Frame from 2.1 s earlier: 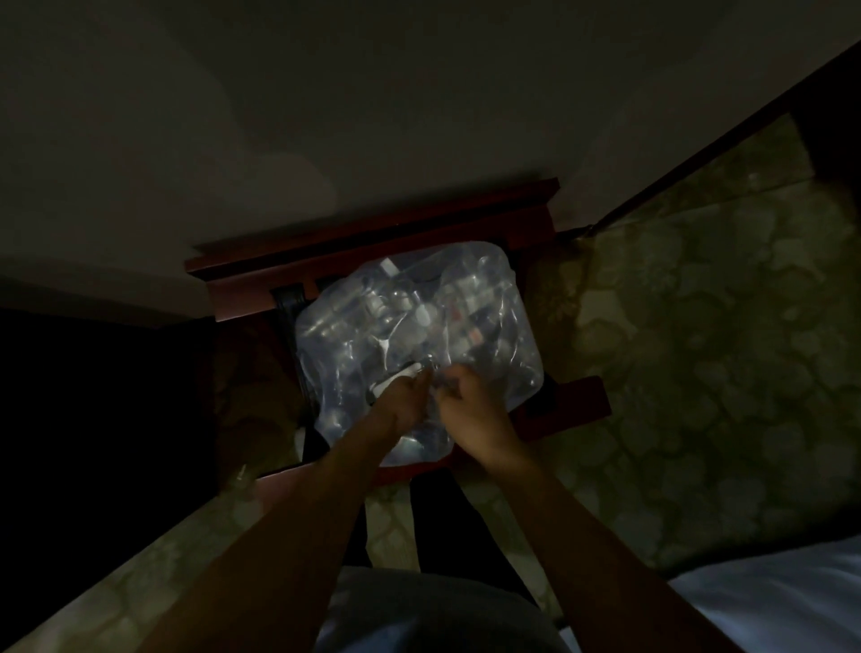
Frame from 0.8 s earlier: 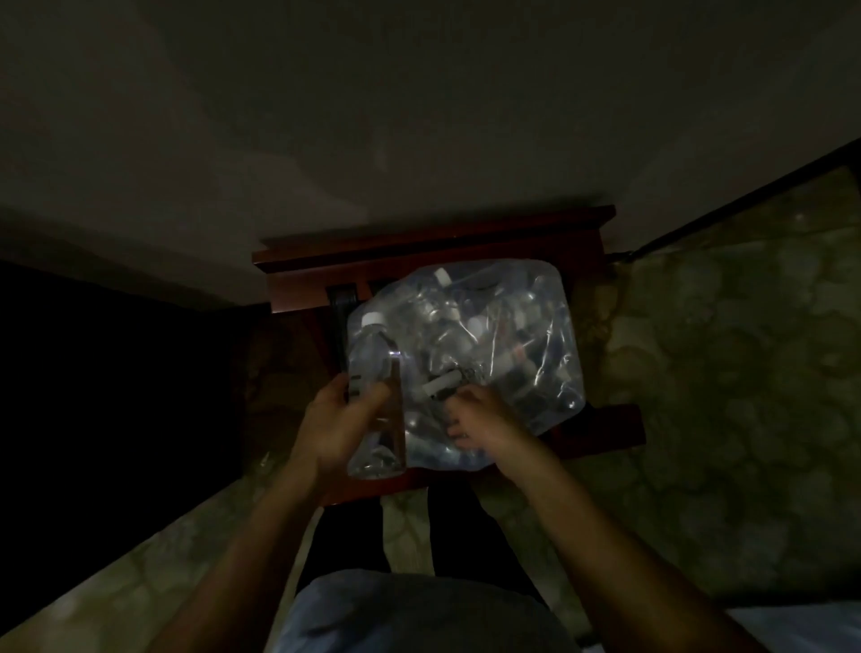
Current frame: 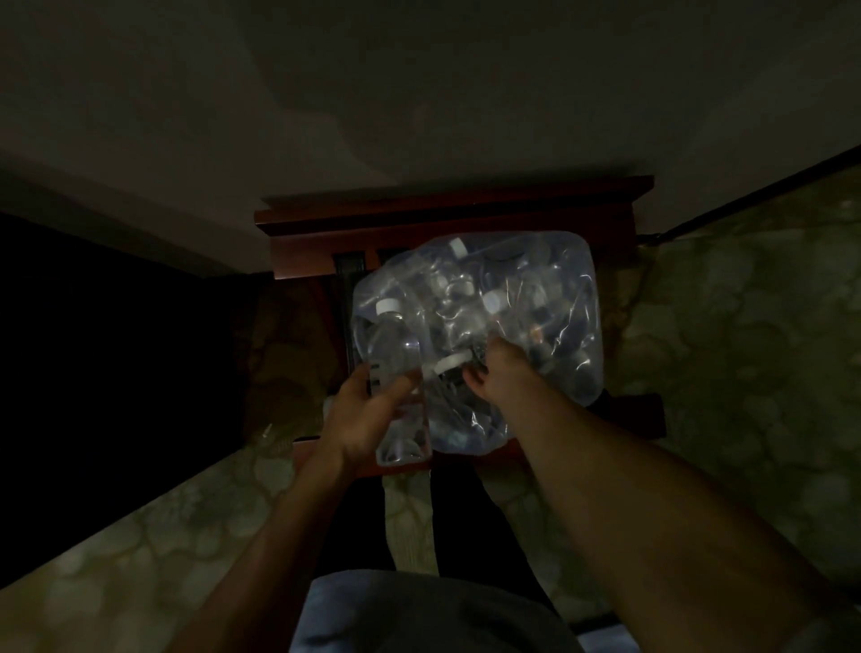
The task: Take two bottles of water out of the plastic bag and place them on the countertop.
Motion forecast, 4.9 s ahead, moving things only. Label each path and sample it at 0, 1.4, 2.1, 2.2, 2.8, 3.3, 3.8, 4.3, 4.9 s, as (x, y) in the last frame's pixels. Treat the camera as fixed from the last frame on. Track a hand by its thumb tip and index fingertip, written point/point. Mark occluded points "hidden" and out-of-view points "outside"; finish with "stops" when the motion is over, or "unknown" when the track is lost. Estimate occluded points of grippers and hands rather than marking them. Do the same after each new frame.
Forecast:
right hand: (479, 332)/(474, 352) (451, 401)/(455, 400) unknown

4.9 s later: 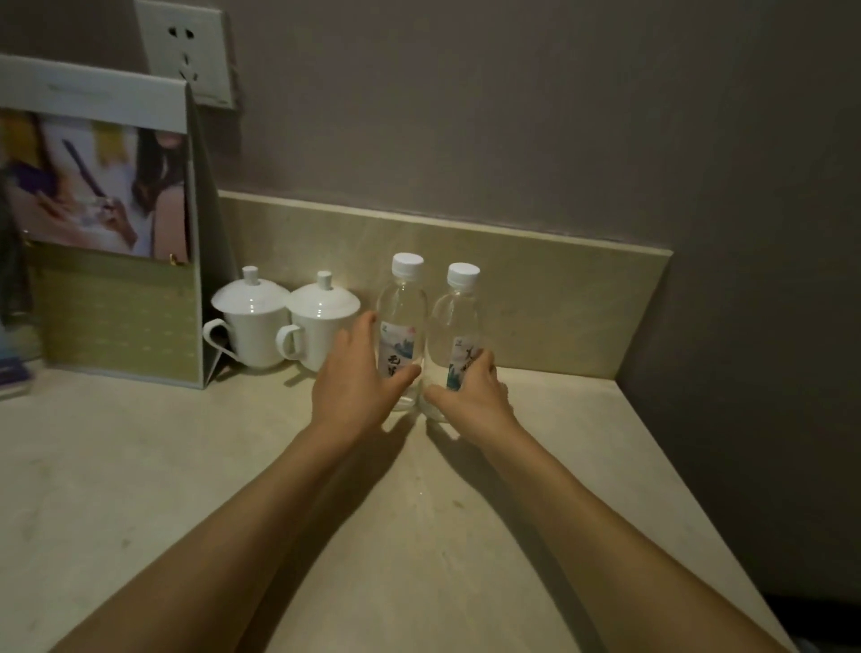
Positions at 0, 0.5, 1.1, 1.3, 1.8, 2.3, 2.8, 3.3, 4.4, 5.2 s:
clear water bottle with white cap: (400, 334) (395, 333) (398, 330) (398, 328) (392, 319) (387, 314) (384, 308) (384, 308) (386, 307) (379, 309)
clear water bottle with white cap: (453, 342) (448, 338) (447, 333) (446, 330) (439, 322) (434, 316) stops
left hand: (419, 365)/(382, 318) (410, 374)/(377, 352) (407, 378)/(370, 358) (405, 375)/(372, 358) (396, 360)/(370, 352) (391, 354)/(370, 346) (390, 350)/(370, 344) (388, 352)/(368, 345) (385, 350)/(367, 343) (460, 351)/(461, 373)
right hand: (419, 385)/(466, 360) (416, 382)/(457, 362) (421, 376)/(454, 359) (424, 373)/(455, 356) (416, 363)/(447, 348) (412, 354)/(442, 344) (410, 349)/(440, 340) (411, 349)/(440, 338) (412, 351)/(438, 339) (492, 364)/(487, 375)

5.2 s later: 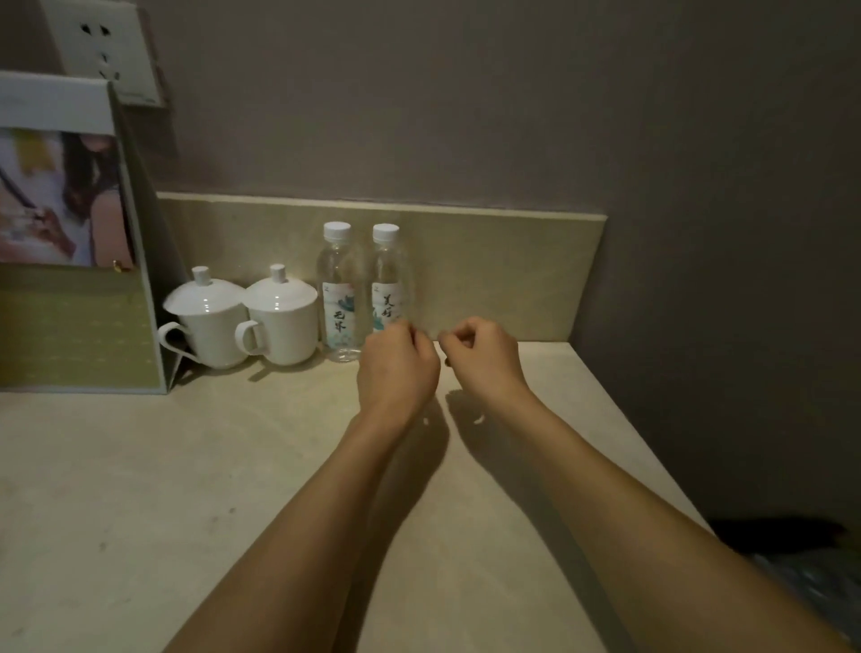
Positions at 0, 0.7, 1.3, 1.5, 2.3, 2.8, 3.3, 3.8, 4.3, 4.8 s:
clear water bottle with white cap: hidden hidden hidden hidden hidden hidden hidden hidden (853, 615) (852, 592)
left hand: (416, 326)/(420, 348) outside outside outside outside outside/(849, 646) (854, 633)/(836, 638) (855, 630)/(840, 636) (847, 599)/(833, 605) outside/(851, 600)
right hand: (448, 335)/(444, 346) outside outside outside outside outside outside outside outside/(843, 604) (840, 601)/(841, 600)

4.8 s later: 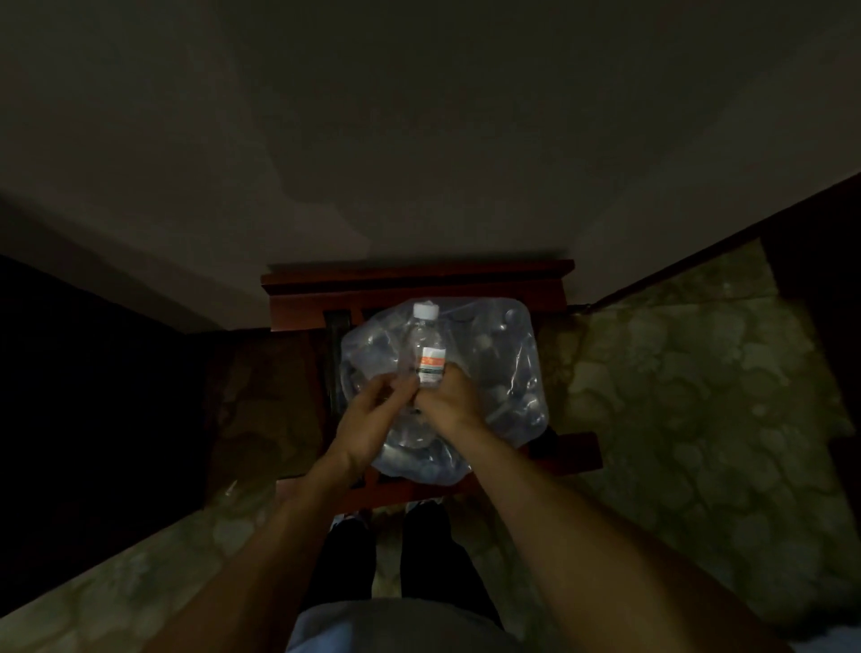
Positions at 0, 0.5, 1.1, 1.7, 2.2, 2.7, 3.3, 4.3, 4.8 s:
clear water bottle with white cap: (422, 373) (341, 381) (357, 397) (370, 404) (386, 382) (339, 343) (119, 177) hidden hidden
clear water bottle with white cap: hidden hidden hidden hidden (442, 395) (434, 368) (230, 131) hidden hidden
left hand: (415, 375)/(416, 381) (359, 378)/(354, 376) (374, 398)/(367, 397) (388, 408)/(379, 403) (408, 385)/(405, 386) (356, 323)/(333, 348) (83, 162)/(194, 192) unknown
right hand: (399, 383)/(421, 375) (431, 406)/(428, 408) (412, 404)/(418, 417) (410, 347)/(400, 376) (427, 366)/(428, 388) (429, 340)/(425, 376) (246, 263)/(223, 201) unknown

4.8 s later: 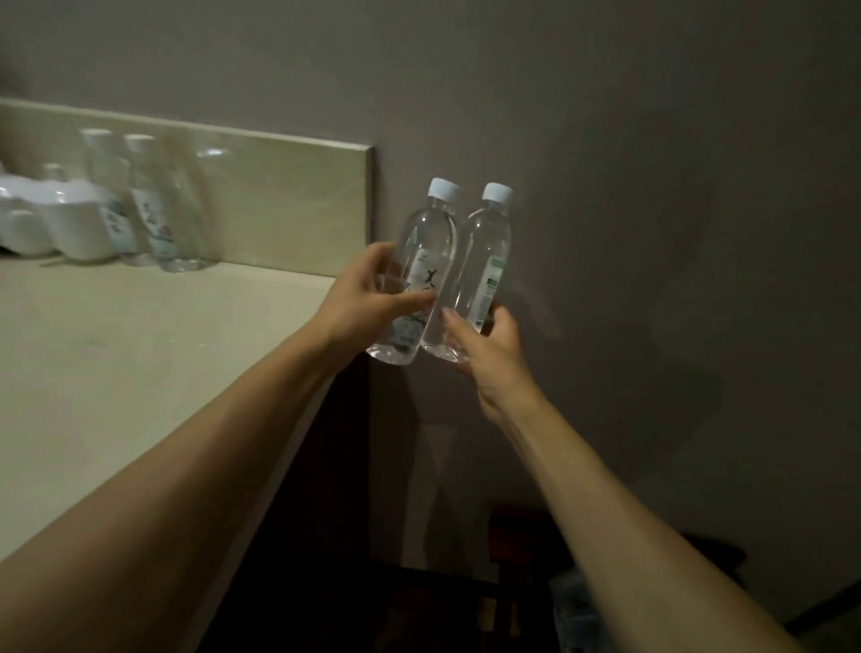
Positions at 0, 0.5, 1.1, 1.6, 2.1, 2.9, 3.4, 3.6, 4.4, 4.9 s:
clear water bottle with white cap: (417, 273) (332, 262) (266, 254) (264, 254) (267, 246) (271, 239) (263, 232) stops
clear water bottle with white cap: (472, 273) (339, 256) (230, 240) (238, 244) (224, 227) (226, 219) (232, 214) stops
left hand: (433, 297)/(416, 259) (291, 291)/(288, 245) (190, 251)/(203, 224) (216, 291)/(206, 261) (207, 272)/(191, 245) (202, 258)/(171, 235) (208, 252)/(178, 235) stops
right hand: (441, 312)/(460, 304) (290, 296)/(346, 276) (212, 263)/(259, 245) (217, 294)/(259, 276) (206, 269)/(245, 258) (212, 268)/(247, 253) (215, 261)/(251, 248) stops

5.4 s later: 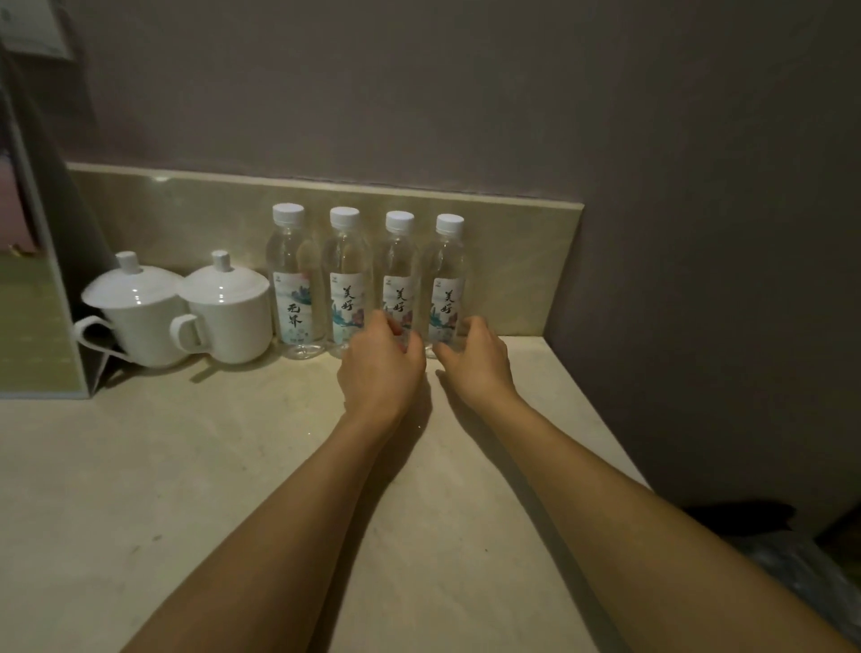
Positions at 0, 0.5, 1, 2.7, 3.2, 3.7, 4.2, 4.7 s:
clear water bottle with white cap: hidden hidden hidden hidden hidden outside (736, 611) (763, 559)
clear water bottle with white cap: hidden hidden hidden hidden hidden hidden (796, 633) (825, 610)
left hand: (413, 325)/(398, 328) (448, 307)/(458, 322) outside/(844, 409) (752, 623)/(748, 629) unknown
right hand: (438, 339)/(457, 324) (516, 320)/(510, 324) outside (800, 632)/(794, 641) (777, 635)/outside (766, 626)/(774, 649) (784, 606)/(785, 623) (817, 586)/(834, 603)

